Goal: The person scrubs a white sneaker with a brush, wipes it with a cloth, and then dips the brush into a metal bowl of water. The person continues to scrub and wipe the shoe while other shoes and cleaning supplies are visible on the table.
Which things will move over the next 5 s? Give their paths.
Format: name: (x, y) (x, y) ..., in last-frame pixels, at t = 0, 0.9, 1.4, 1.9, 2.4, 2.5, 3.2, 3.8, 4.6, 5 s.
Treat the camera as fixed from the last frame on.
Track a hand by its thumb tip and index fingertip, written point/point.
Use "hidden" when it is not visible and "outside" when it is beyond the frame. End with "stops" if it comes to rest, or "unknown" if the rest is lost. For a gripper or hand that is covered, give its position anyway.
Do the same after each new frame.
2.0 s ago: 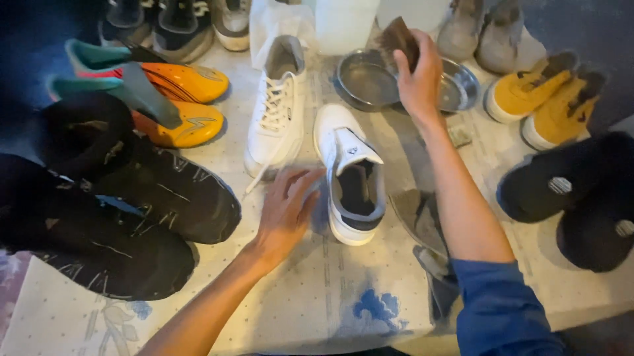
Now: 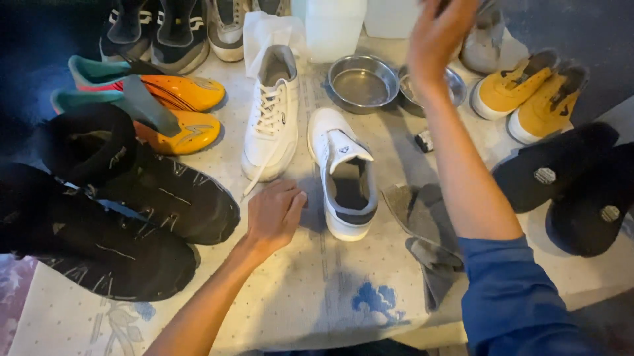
brown bristle shoe brush: (436, 6) (394, 29) (376, 38) outside (368, 48) (391, 11) (421, 29) (446, 43) (430, 76) (456, 60)
left hand: (303, 190)/(299, 212) (308, 188)/(305, 213) (302, 183)/(309, 214) (311, 189)/(298, 219) (306, 181)/(305, 214) (305, 184)/(304, 214) (297, 182)/(300, 209) (330, 208)/(320, 161) (352, 233)/(330, 159) (353, 232)/(330, 159)

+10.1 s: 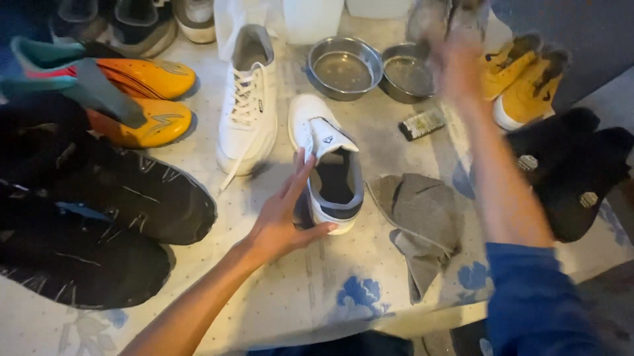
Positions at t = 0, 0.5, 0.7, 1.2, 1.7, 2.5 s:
brown bristle shoe brush: (434, 42) (463, 14) (429, 48) (467, 52) (463, 123) (454, 211)
white laceless sneaker with dark heel: (329, 163) (329, 163) (329, 163) (329, 163) (349, 160) (341, 158)
left hand: (332, 225)/(310, 156) (328, 228)/(307, 157) (330, 226)/(310, 155) (328, 224)/(325, 179) (362, 196)/(363, 148) (362, 207)/(338, 147)
right hand: (467, 29)/(472, 6) (467, 18)/outside (439, 47)/(441, 39) (463, 58)/(484, 28) (442, 150)/(480, 101) (460, 239)/(465, 187)

